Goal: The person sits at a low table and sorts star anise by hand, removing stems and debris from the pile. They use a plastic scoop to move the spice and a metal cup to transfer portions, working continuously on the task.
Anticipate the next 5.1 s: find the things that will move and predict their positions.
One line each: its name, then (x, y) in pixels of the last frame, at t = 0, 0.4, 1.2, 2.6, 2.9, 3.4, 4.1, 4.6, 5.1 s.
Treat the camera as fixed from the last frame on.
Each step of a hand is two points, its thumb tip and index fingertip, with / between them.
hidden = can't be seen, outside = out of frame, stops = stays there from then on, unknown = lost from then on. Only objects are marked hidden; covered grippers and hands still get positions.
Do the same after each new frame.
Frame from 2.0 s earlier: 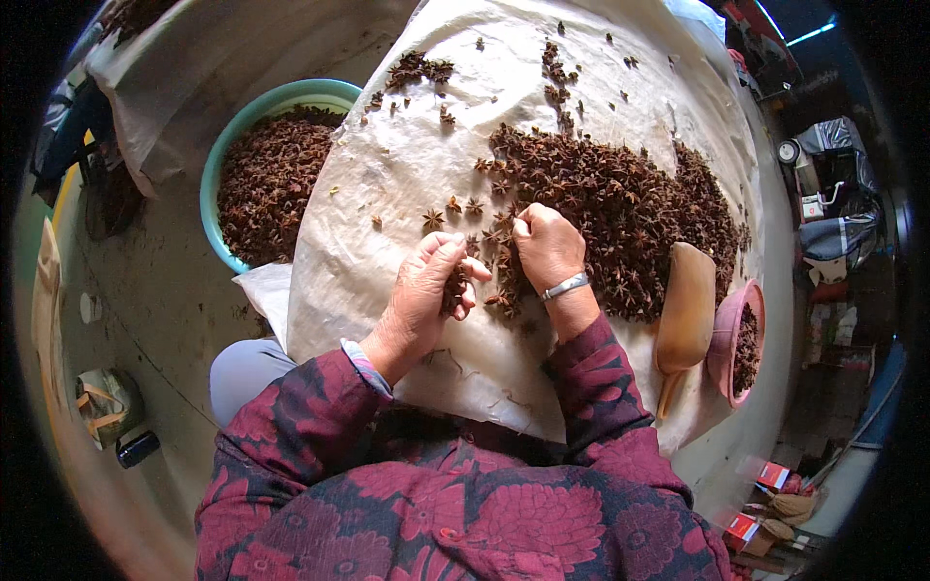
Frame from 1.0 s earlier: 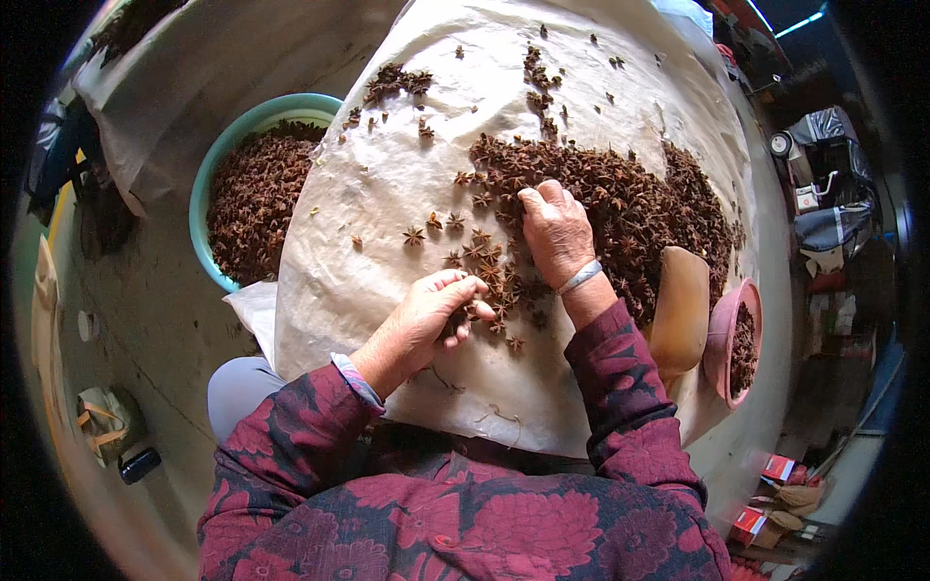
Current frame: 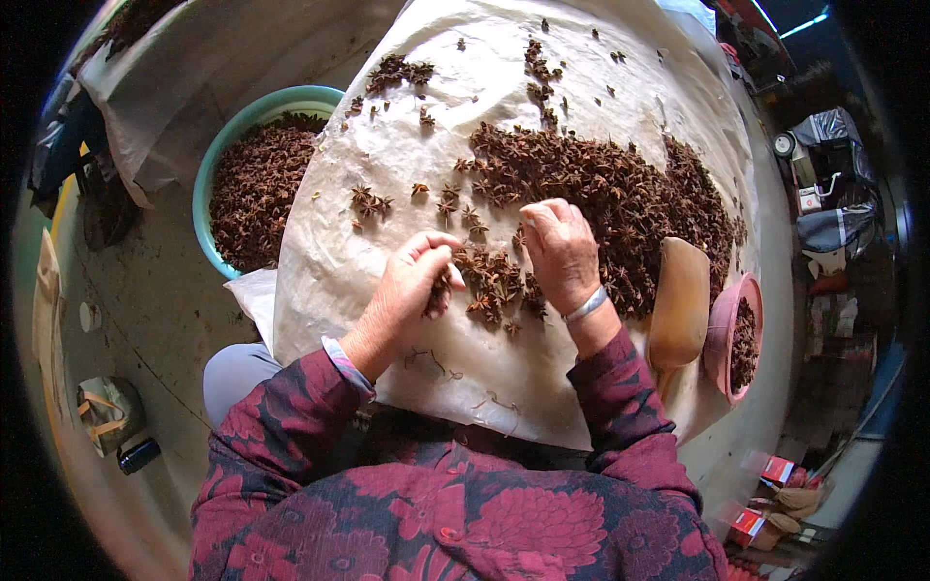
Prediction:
left hand: (444, 250)/(453, 242) (463, 261)/(469, 266) (473, 272)/(461, 269) (447, 252)/(451, 246) (440, 264)/(441, 261) (463, 267)/(472, 273) (467, 263)/(475, 247) (418, 217)/(418, 171) (427, 231)/(434, 222)
right hand: (531, 227)/(527, 216) (523, 200)/(520, 194) (487, 289)/(485, 290) (503, 348)/(504, 342) (476, 303)/(476, 302) (476, 288)/(479, 282) (476, 276)/(480, 276) (433, 345)/(437, 338) (495, 273)/(496, 273)

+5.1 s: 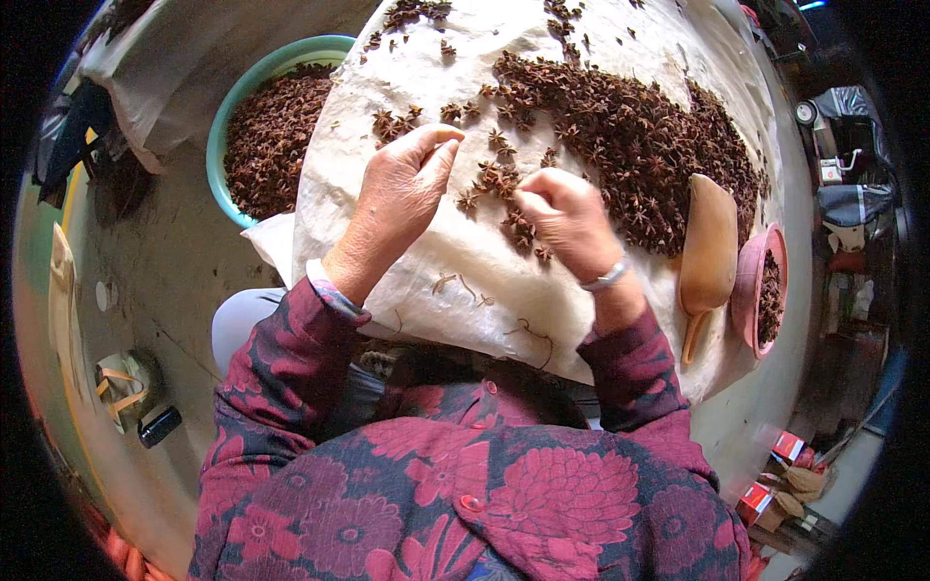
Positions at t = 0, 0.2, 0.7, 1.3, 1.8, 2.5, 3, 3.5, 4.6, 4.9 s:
handful of star anise: hidden hidden hidden (484, 254) (457, 206) hidden hidden hidden hidden hidden
small cluster of star anise: (504, 200) (504, 200) (540, 203) (397, 136) stops
left hand: (454, 151)/(460, 143) (499, 214)/(510, 201) (461, 198)/(461, 191) (515, 224)/(517, 197) (465, 168)/(454, 142) (474, 183)/(478, 170) (491, 194)/(499, 200) (478, 186)/(488, 192) (478, 197)/(491, 200) (479, 198)/(490, 203)
right hand: (524, 197)/(525, 198) (588, 213)/(584, 211) (551, 250)/(584, 201) (572, 122)/(558, 95) (507, 99)/(509, 86) (569, 133)/(570, 130) (468, 88)/(469, 82) (452, 115)/(461, 113) (483, 97)/(486, 97) (450, 116)/(471, 109)

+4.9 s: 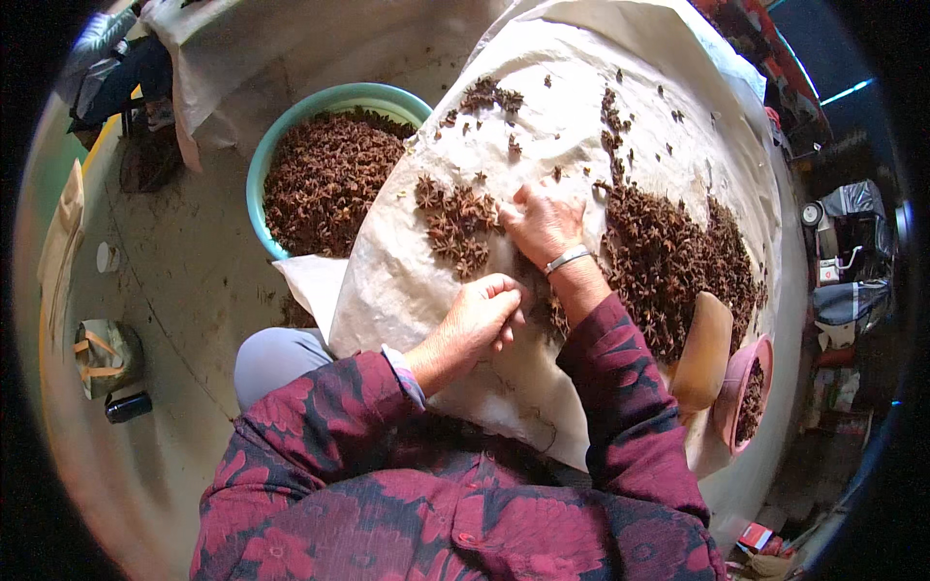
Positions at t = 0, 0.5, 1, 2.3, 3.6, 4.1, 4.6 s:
handful of star anise: hidden hidden (491, 310) (478, 296) hidden (486, 306) hidden
left hand: (518, 294)/(525, 300) (517, 270)/(516, 276) (501, 274)/(505, 284) (485, 256)/(493, 269) (567, 385)/(553, 395) (495, 253)/(502, 281) (555, 350)/(548, 344)
right hand: (502, 209)/(521, 206) (521, 271)/(523, 258) (536, 368)/(535, 336) (599, 313)/(601, 317) (565, 381)/(563, 384) (557, 350)/(567, 340) (557, 367)/(563, 366)

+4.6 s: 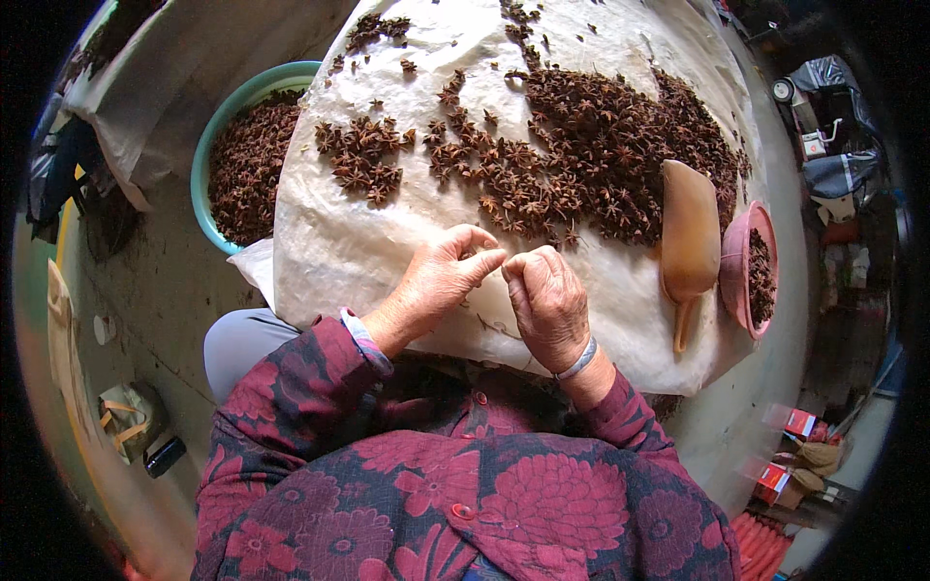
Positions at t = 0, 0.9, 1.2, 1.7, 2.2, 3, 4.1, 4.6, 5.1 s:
handful of star anise: hidden hidden hidden (408, 222) (421, 237) hidden hidden hidden hidden
left hand: (504, 255)/(499, 251) (462, 213)/(471, 227) (501, 238)/(499, 250) (391, 168)/(426, 181) (420, 183)/(444, 190) (480, 242)/(484, 219) (470, 204)/(470, 202) (423, 164)/(434, 173) (466, 204)/(479, 202)
right hand: (511, 273)/(517, 270) (509, 235)/(516, 226) (510, 277)/(508, 265) (499, 301)/(502, 292) (500, 180)/(503, 176) (483, 234)/(500, 233) (510, 193)/(514, 192) (477, 304)/(480, 301) (511, 183)/(527, 187)

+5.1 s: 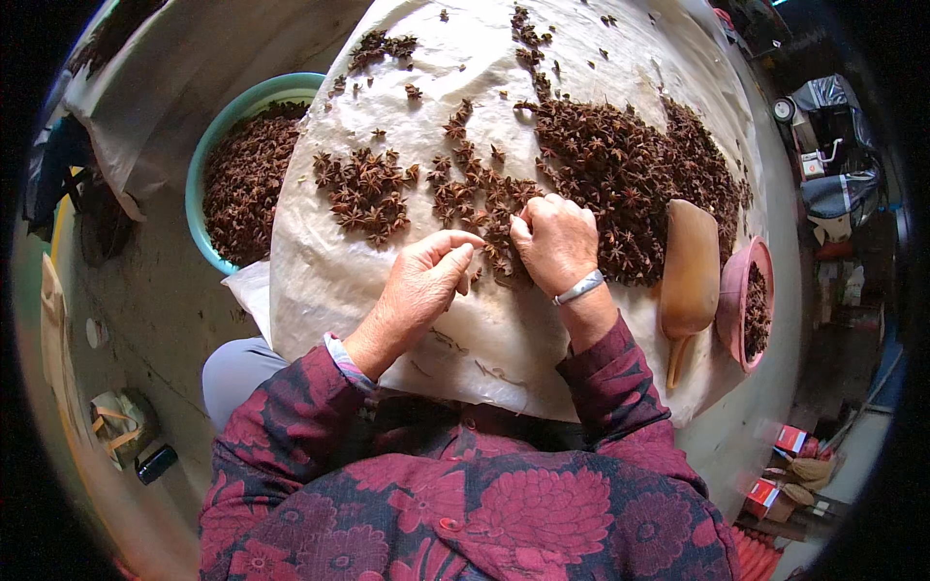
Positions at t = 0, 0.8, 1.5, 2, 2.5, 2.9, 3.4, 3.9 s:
left hand: (469, 248)/(482, 244) (495, 288)/(491, 298) (431, 223)/(440, 245) (469, 252)/(482, 268) (464, 234)/(469, 244) (439, 230)/(447, 218) (496, 328)/(500, 318) (497, 318)/(494, 335)
right hand: (515, 221)/(530, 226) (501, 297)/(501, 293) (495, 222)/(508, 211) (475, 271)/(482, 248) (500, 215)/(501, 228) (464, 360)/(467, 343) (497, 329)/(494, 313) (502, 325)/(495, 302)

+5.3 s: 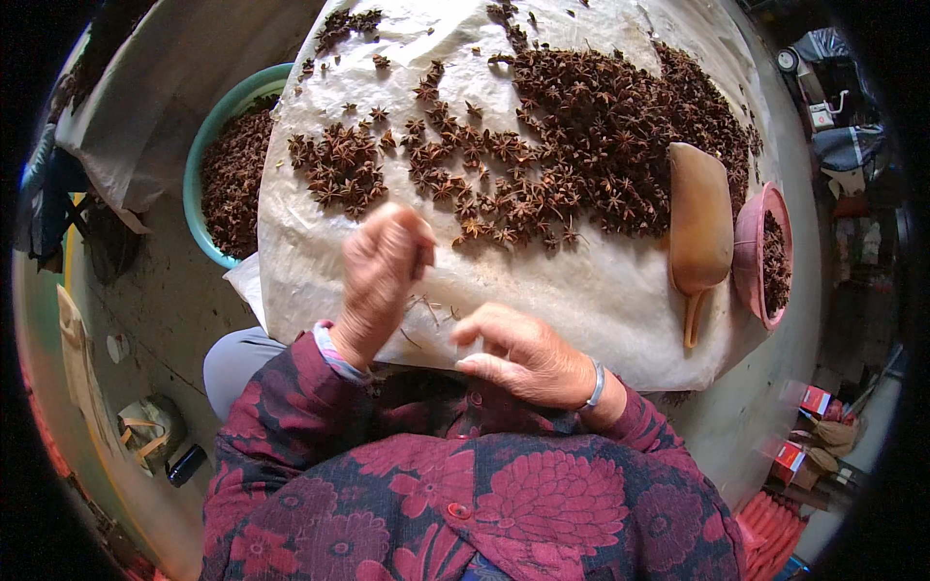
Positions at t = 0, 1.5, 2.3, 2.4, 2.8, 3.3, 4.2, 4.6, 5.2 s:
left hand: (403, 214)/(421, 257) (453, 224)/(465, 221) (489, 260)/(500, 262) (486, 268)/(491, 254) (405, 183)/(418, 169) (488, 241)/(480, 235) (395, 171)/(415, 192) (443, 210)/(442, 204) (476, 266)/(474, 258)
right hand: (468, 362)/(468, 349) (525, 242)/(525, 238) (494, 274)/(500, 276) (490, 279)/(498, 278) (496, 259)/(508, 248) (507, 268)/(515, 252) (507, 223)/(505, 218) (507, 218)/(508, 218) (536, 214)/(525, 198)

